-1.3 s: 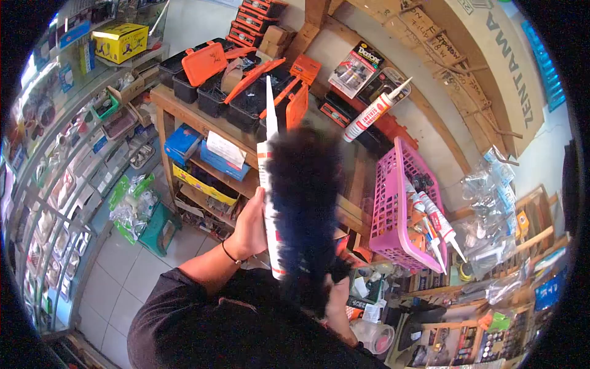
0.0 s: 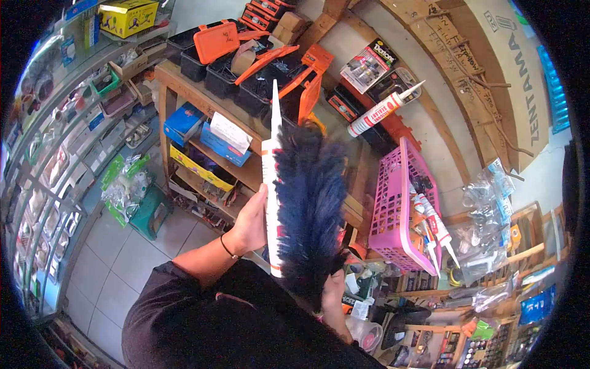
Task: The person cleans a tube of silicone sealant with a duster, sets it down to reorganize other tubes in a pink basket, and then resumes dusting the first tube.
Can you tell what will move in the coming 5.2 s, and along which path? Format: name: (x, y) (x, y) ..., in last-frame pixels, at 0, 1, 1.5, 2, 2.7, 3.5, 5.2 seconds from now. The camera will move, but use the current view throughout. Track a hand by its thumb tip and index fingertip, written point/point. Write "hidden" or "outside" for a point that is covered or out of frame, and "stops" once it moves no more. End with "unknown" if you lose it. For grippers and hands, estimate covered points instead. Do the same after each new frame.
white silicone sealant tube: (272, 198) (274, 189) (264, 191) (280, 198) (294, 195) (299, 193) (309, 197)
dark blue feather duster: (311, 212) (281, 210) (297, 202) (300, 208) (328, 196) (293, 205) (284, 215)
left hand: (264, 185)/(295, 184) (259, 187)/(286, 185) (256, 183)/(285, 181) (277, 190)/(302, 187) (288, 180)/(317, 181) (283, 190)/(310, 197) (298, 204)/(319, 205)
right hand: (316, 267)/(315, 260) (313, 260)/(308, 258) (311, 256)/(307, 252) (321, 263)/(318, 260) (336, 257)/(334, 245) (319, 266)/(317, 259) (318, 270)/(317, 267)

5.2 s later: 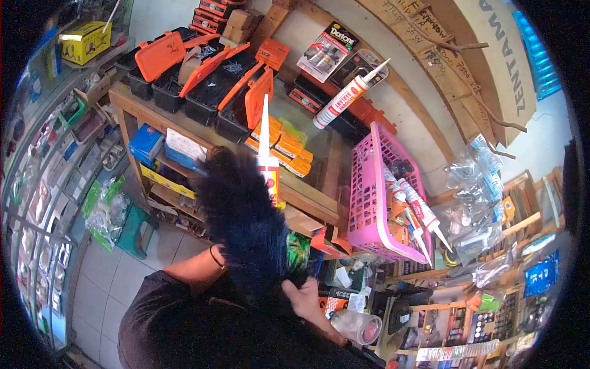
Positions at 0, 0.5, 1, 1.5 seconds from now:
white silicone sealant tube: (267, 205) (250, 210) (253, 209) (251, 222)
dark blue feather duster: (245, 226) (282, 213) (237, 224) (280, 213)
left hand: (256, 214)/(281, 211) (246, 198)/(270, 199) (242, 214)/(264, 209) (241, 215)/(271, 209)
right hand: (289, 279)/(288, 277) (292, 272)/(289, 266) (282, 276)/(281, 280) (306, 268)/(301, 263)

